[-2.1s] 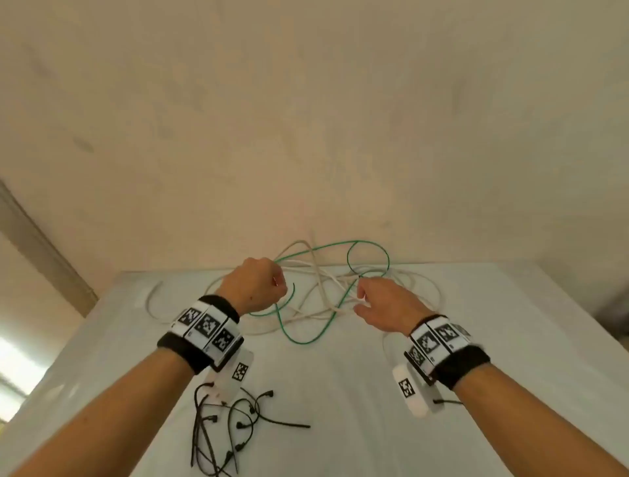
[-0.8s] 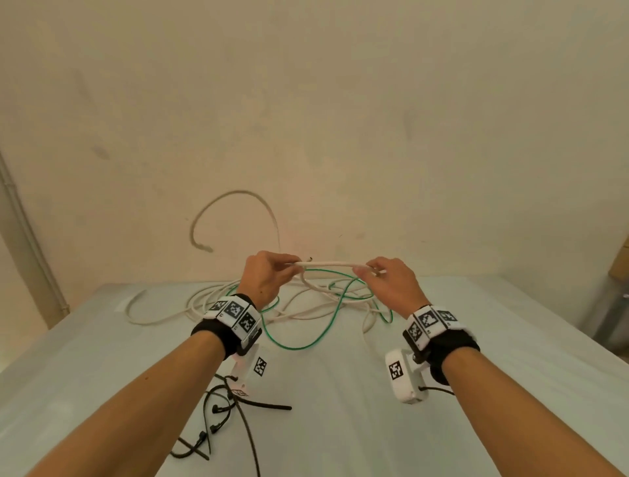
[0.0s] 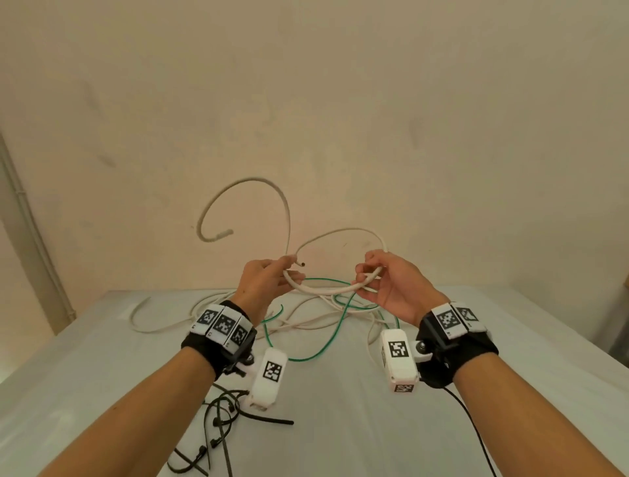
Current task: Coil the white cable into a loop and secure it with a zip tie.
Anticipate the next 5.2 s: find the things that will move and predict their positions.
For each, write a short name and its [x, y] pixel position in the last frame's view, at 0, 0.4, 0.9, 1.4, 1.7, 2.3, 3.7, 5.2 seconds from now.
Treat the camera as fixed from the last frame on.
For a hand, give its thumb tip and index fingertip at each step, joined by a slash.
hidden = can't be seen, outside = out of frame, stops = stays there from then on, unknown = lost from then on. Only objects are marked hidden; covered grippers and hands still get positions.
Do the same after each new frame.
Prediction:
thick white cable: [319, 261] [313, 268] [314, 279] [300, 320] [306, 309] [307, 287] [315, 267] [305, 253]
left hand: [292, 264]/[294, 269] [271, 274]/[273, 262] [273, 247]/[287, 253] [290, 269]/[300, 268] [301, 256]/[315, 254] [290, 247]/[305, 254] [285, 231]/[286, 246] [274, 215]/[275, 226]
right hand: [365, 264]/[370, 260] [367, 235]/[364, 244] [340, 251]/[332, 263] [323, 270]/[333, 260] [344, 270]/[323, 240] [328, 240]/[331, 260] [333, 214]/[335, 237] [338, 240]/[333, 259]

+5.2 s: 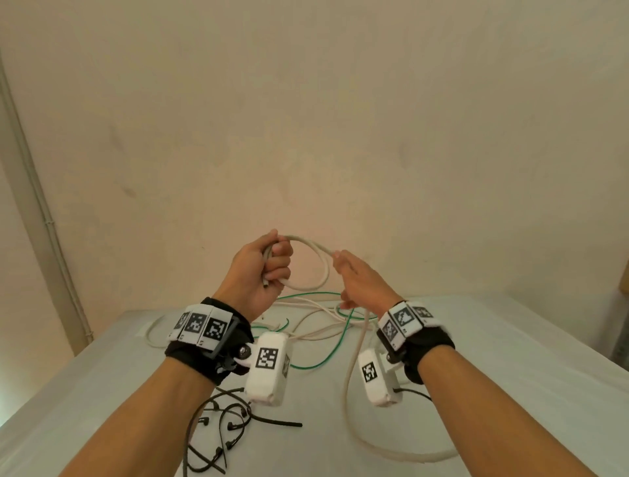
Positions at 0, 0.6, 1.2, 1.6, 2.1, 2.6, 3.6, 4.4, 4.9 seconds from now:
thick white cable: [307, 266] [317, 254] [307, 249] [311, 238] [296, 251] [276, 250] [305, 285] [317, 277] [322, 270]
left hand: [279, 233]/[280, 243] [298, 218]/[315, 224] [284, 203]/[288, 217] [340, 240]/[330, 244] [321, 246]/[314, 249] [265, 209]/[282, 209] [308, 247]/[299, 281] [308, 254]/[291, 280] [301, 270]/[317, 272]
right hand: [335, 253]/[332, 270] [333, 273]/[317, 244] [324, 266]/[316, 251] [320, 292]/[320, 296] [322, 299]/[305, 285] [331, 289]/[327, 290] [350, 259]/[336, 261] [325, 243]/[331, 263] [336, 235]/[341, 258]

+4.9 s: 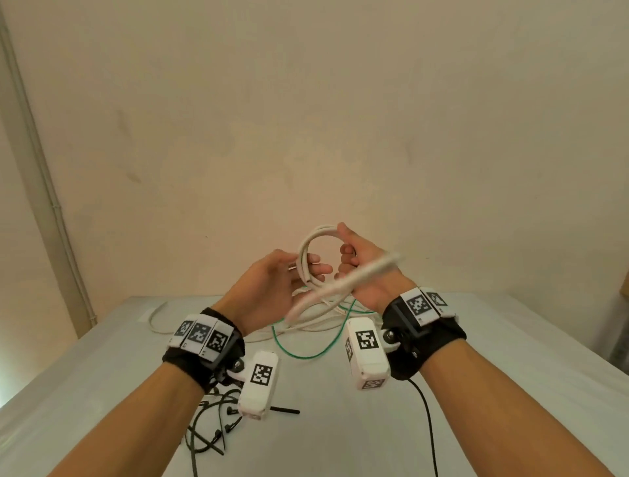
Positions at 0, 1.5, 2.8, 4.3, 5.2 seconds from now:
thick white cable: [324, 261] [320, 281] [295, 281] [323, 307] [329, 311]
black zip tie: hidden hidden hidden [267, 294] [297, 271]
left hand: [304, 260]/[320, 263] [309, 244]/[314, 272] [277, 228]/[279, 259] [263, 306]/[267, 306] [303, 289]/[300, 288]
right hand: [340, 227]/[344, 249] [327, 267]/[341, 254] [299, 245]/[305, 265] [332, 270]/[337, 295] [338, 271]/[338, 299]

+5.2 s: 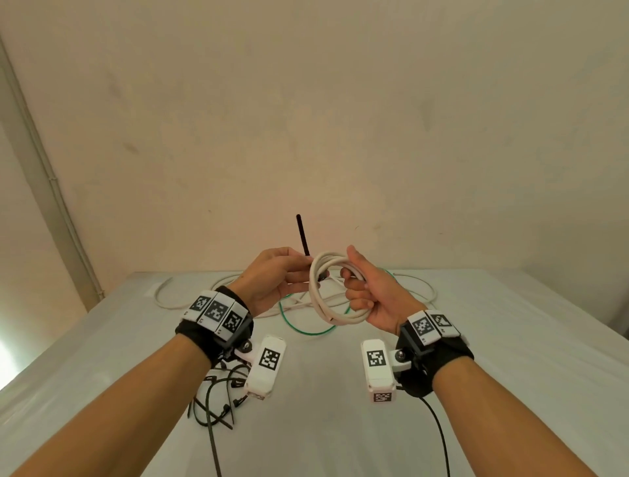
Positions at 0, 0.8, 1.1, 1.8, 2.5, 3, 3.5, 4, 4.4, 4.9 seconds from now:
thick white cable: [339, 288] [337, 290] [337, 292] [326, 298] [325, 300] [324, 305] [325, 307] [329, 307] [327, 304] [331, 297]
black zip tie: [305, 246] [312, 252] [310, 255] [305, 256] [312, 255] [320, 253] stops
left hand: [311, 264]/[309, 264] [330, 263]/[322, 255] [332, 262]/[325, 256] [319, 245]/[322, 261] [316, 229]/[332, 263] [314, 260]/[322, 249] [313, 264]/[326, 257] [316, 263]/[326, 258] [317, 261]/[326, 259] [308, 259]/[320, 259]
right hand: [349, 246]/[348, 275] [339, 248]/[332, 261] [343, 253]/[328, 254] [330, 258]/[334, 272] [320, 264]/[322, 264] [325, 259]/[329, 259] [325, 259]/[329, 260] [325, 259]/[325, 252] [321, 261]/[324, 255] [318, 255]/[319, 249]

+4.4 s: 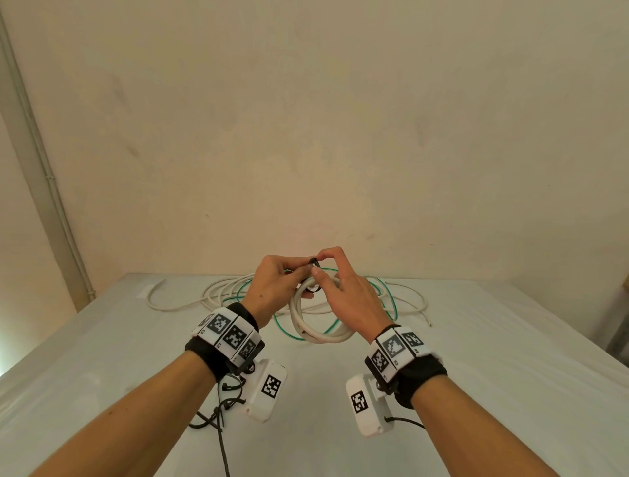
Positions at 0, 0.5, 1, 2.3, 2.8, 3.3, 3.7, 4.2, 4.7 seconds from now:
thick white cable: [320, 309] [324, 303] [321, 300] [318, 301] [319, 303] [320, 306] [328, 306] [321, 301] [321, 293]
black zip tie: [314, 264] [313, 262] [319, 264] [316, 257] [316, 257] [318, 258] [325, 260] [332, 248] [333, 237]
left hand: [311, 267]/[321, 265] [303, 265]/[315, 265] [308, 264]/[313, 267] [308, 256]/[313, 242] [315, 245]/[315, 249] [312, 233]/[312, 236] [325, 244]/[325, 238] [329, 244]/[331, 252] [327, 240]/[331, 244]
right hand: [316, 267]/[318, 261] [313, 261]/[315, 256] [315, 260]/[316, 253] [313, 257]/[314, 253] [315, 261]/[315, 254] [307, 263]/[315, 251] [330, 254]/[323, 253] [333, 241]/[333, 245] [338, 216]/[338, 226]

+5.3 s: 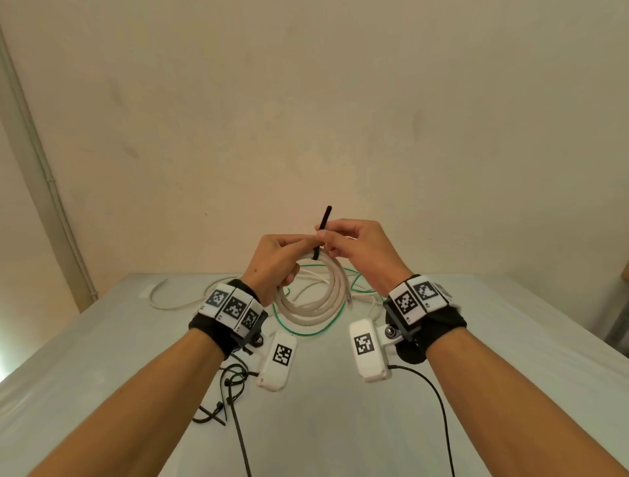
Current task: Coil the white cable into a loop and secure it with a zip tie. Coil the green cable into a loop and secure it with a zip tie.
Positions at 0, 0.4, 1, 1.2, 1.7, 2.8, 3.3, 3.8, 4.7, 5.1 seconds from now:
thick white cable: [312, 290] [320, 281] [321, 272] [324, 282] [391, 287] [477, 336] [477, 336] [477, 336] hidden hidden
green cable: [314, 315] [314, 315] [314, 315] [314, 315] [314, 315] [353, 291] [364, 268] [361, 256] [333, 281] [323, 278]
black zip tie: [322, 231] [331, 224] [316, 217] [316, 232] [400, 253] [478, 307] [478, 307] [478, 307] [478, 307] hidden
left hand: [318, 234]/[324, 241] [328, 231]/[331, 235] [317, 219]/[316, 237] [306, 233]/[310, 251] [349, 272]/[351, 285] [333, 288]/[340, 299] [344, 256]/[342, 220] [337, 236]/[341, 264] [300, 247]/[316, 247] [320, 246]/[337, 244]
right hand: [322, 231]/[320, 230] [332, 218]/[331, 224] [334, 221]/[328, 234] [341, 243]/[325, 256] [412, 274]/[400, 277] [388, 288]/[387, 293] [370, 234]/[358, 239] [376, 222]/[372, 227] [342, 256]/[331, 263] [346, 237]/[349, 253]

